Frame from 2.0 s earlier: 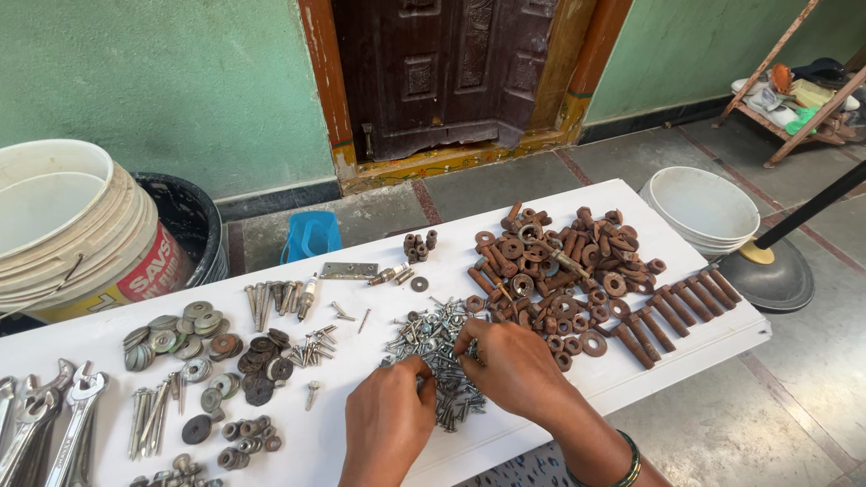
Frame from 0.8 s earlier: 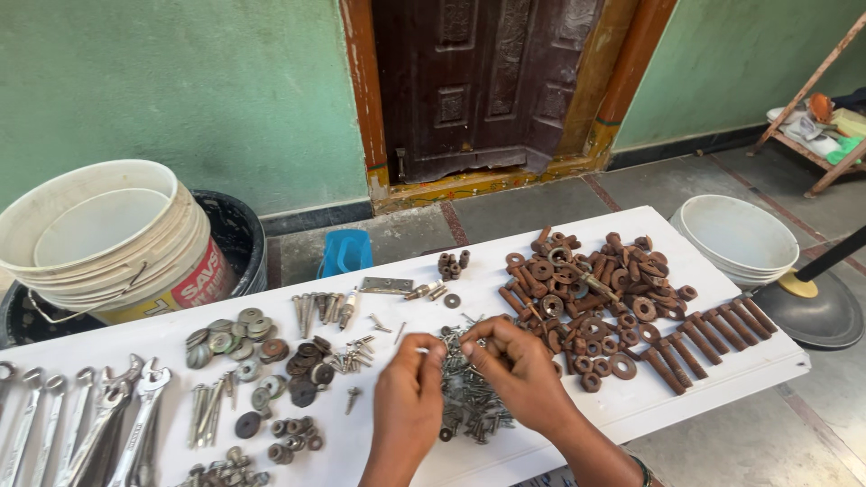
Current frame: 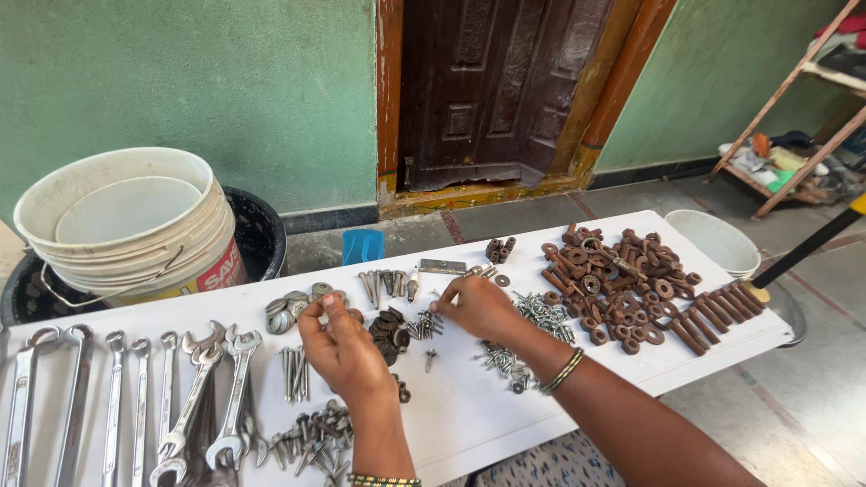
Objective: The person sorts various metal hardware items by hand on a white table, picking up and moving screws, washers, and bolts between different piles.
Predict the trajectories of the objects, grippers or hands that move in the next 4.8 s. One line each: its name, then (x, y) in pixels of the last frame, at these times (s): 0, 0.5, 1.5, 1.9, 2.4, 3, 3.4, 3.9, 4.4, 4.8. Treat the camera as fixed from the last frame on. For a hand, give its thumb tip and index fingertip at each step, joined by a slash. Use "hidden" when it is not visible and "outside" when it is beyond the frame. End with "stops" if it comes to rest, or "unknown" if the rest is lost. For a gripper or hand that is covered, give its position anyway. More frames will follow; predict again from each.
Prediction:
left hand: (330, 298)/(338, 301) (340, 302)/(350, 304) (447, 321)/(439, 328) (437, 306)/(428, 314) (474, 315)/(465, 323) (499, 346)/(495, 346) (495, 341)/(491, 343) (501, 330)/(496, 323) (501, 317)/(497, 313) (493, 315)/(492, 317)
right hand: (431, 308)/(444, 308) (571, 353)/(582, 349) (473, 308)/(473, 297) (461, 308)/(467, 302) (552, 291)/(553, 293) (554, 307)/(555, 305) (548, 317)/(543, 315) (528, 322)/(524, 319) (519, 315)/(520, 312) (511, 317)/(510, 317)

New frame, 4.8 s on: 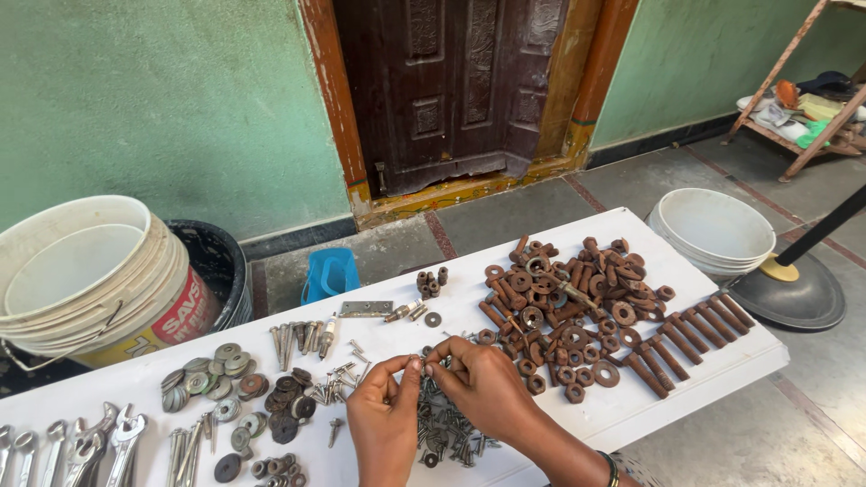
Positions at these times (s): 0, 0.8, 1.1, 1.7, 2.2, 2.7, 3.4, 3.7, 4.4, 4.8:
silver washer: hidden (438, 381) (438, 381) (438, 378) (438, 378) (432, 382) (331, 415) (224, 429) hidden hidden
left hand: (418, 366)/(420, 367) (341, 387)/(335, 393) (406, 380)/(397, 364) (435, 389)/(429, 369) (437, 389)/(426, 369) (433, 384)/(443, 365) (355, 405)/(343, 387) (248, 426)/(236, 418) (203, 396)/(192, 381) (391, 374)/(381, 358)
right hand: (435, 370)/(438, 367) (487, 336)/(493, 305) (480, 342)/(480, 331) (482, 339)/(483, 334) (486, 339)/(487, 335) (485, 342)/(488, 339) (454, 355)/(456, 349) (448, 358)/(451, 352) (468, 344)/(473, 339) (504, 335)/(505, 331)

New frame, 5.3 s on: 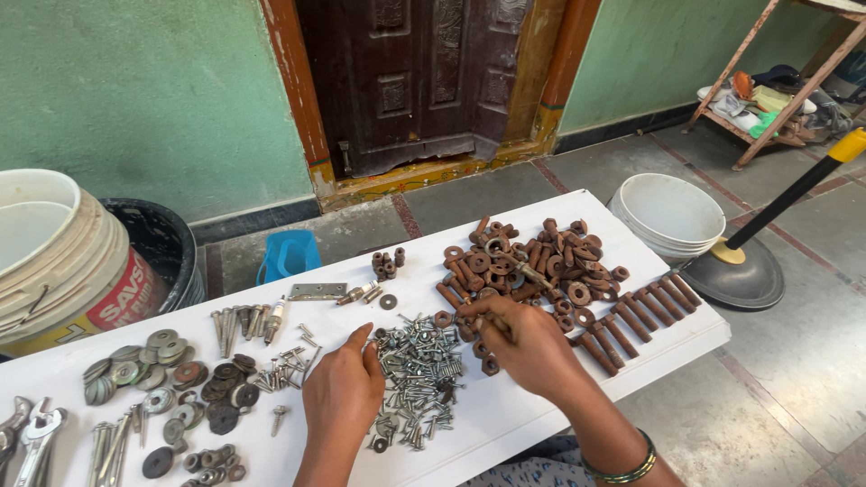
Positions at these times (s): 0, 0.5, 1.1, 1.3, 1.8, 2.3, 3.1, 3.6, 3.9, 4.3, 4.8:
silver screw: hidden hidden hidden (409, 321) (345, 368) (347, 360) (356, 350) (260, 355) (245, 372) (270, 373) (282, 371)
thin metal nail: hidden hidden hidden hidden hidden hidden hidden hidden (376, 329) (344, 344) (307, 359)
left hand: (370, 348)/(368, 331) (345, 364)/(348, 354) (338, 376)/(342, 364) (336, 377)/(343, 367) (324, 358)/(343, 330) (343, 363)/(335, 325) (369, 356)/(314, 318) (266, 359)/(241, 337) (248, 379)/(234, 353) (269, 383)/(265, 365) (277, 383)/(273, 368)
right hand: (486, 329)/(473, 317) (463, 324)/(450, 312) (448, 318)/(444, 304) (426, 329)/(423, 316) (408, 308)/(408, 319) (427, 296)/(393, 302) (403, 324)/(392, 305) (393, 315)/(384, 306) (374, 329)/(363, 317) (340, 345)/(337, 340) (299, 365)/(300, 361)

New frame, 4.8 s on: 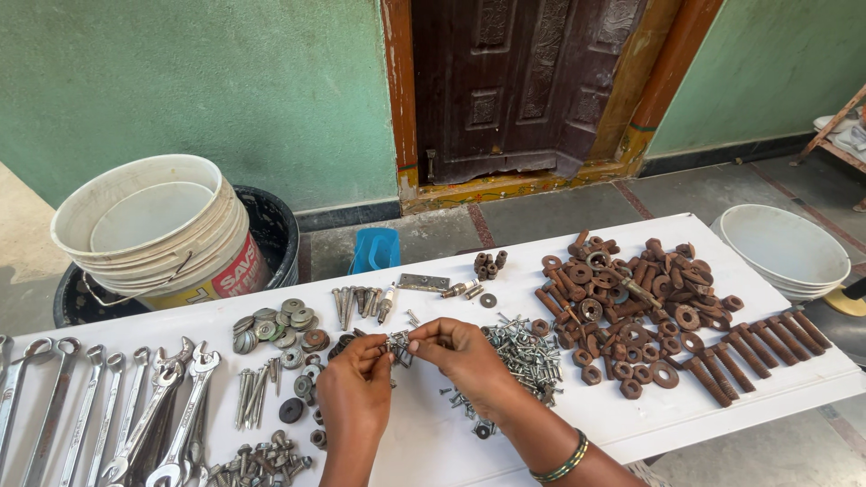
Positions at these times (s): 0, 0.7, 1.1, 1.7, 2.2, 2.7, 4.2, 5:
left hand: (386, 358)/(382, 344) (383, 352)/(378, 337) (387, 350)/(389, 317) (499, 348)/(488, 310) (500, 339)/(492, 304) (443, 326)/(431, 312) (506, 358)/(493, 352) (492, 348)/(487, 351)
right hand: (410, 344)/(408, 341) (430, 337)/(430, 331) (510, 293)/(482, 297) (550, 299)/(510, 302) (539, 305)/(501, 311) (583, 276)/(548, 286) (532, 308)/(488, 320) (501, 362)/(485, 323)

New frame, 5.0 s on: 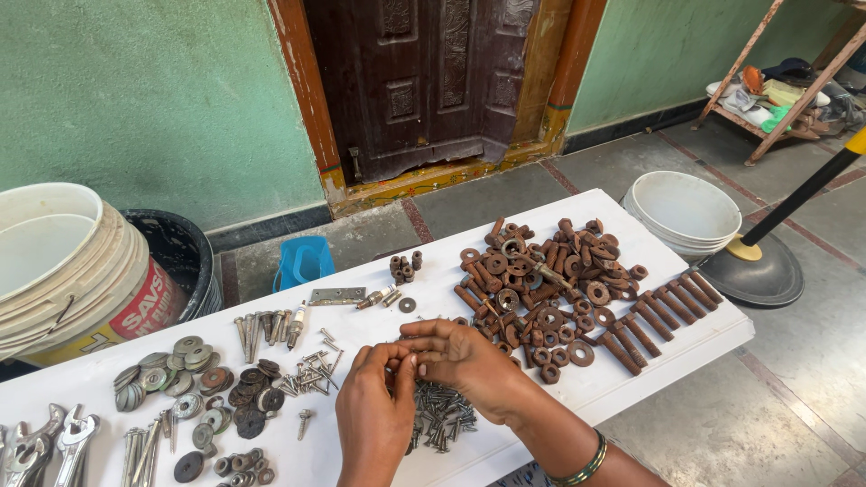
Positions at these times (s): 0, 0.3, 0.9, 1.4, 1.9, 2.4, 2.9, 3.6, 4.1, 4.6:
long dark screw: hidden hidden (410, 347) (414, 343) (401, 356) (386, 352) (365, 339) (363, 336) (361, 342) (359, 349)
pile of small silver screws: (438, 406) (438, 406) (438, 406) (438, 406) (438, 406) (438, 406) (438, 406) (438, 406) (438, 406) (440, 374)
left hand: (408, 359)/(404, 363) (408, 365)/(406, 359) (396, 354)/(396, 348) (413, 359)/(413, 353) (399, 368)/(400, 356) (390, 364)/(396, 365) (365, 345)/(357, 345) (363, 345)/(356, 332) (392, 347)/(383, 333) (462, 385)/(416, 338)
right hand: (419, 373)/(402, 333) (428, 376)/(400, 331) (420, 355)/(422, 323) (424, 349)/(423, 330) (411, 357)/(403, 341) (407, 347)/(398, 336) (465, 322)/(462, 311) (476, 321)/(466, 309) (457, 328)/(454, 314) (534, 306)/(535, 289)

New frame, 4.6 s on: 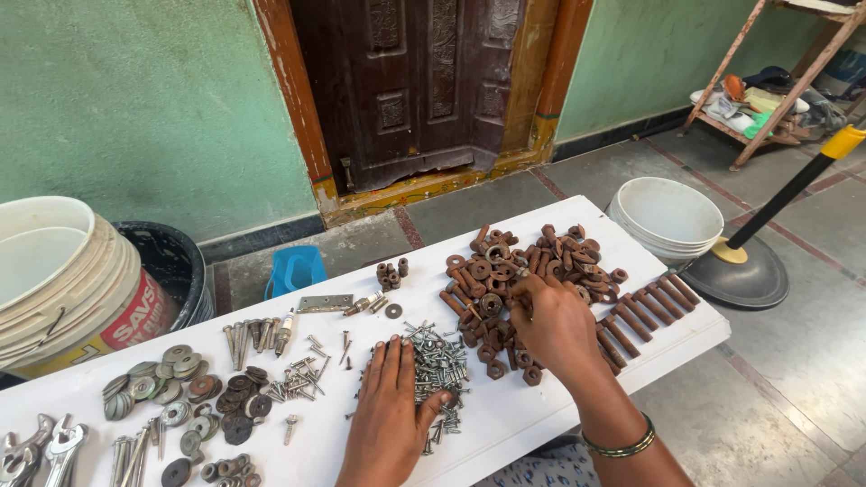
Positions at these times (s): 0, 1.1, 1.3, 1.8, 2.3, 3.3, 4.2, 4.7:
left hand: (449, 390)/(403, 344) (390, 358)/(381, 343) (394, 359)/(384, 346) (390, 358)/(381, 352) (379, 361)/(374, 358) (366, 361)/(368, 356) (369, 361)/(377, 361) (366, 362)/(376, 360)
right hand: (519, 310)/(519, 293) (463, 352)/(460, 340) (472, 354)/(467, 341) (489, 374)/(487, 363) (478, 375)/(473, 364) (455, 326)/(450, 317) (445, 383)/(437, 370) (449, 354)/(437, 350)

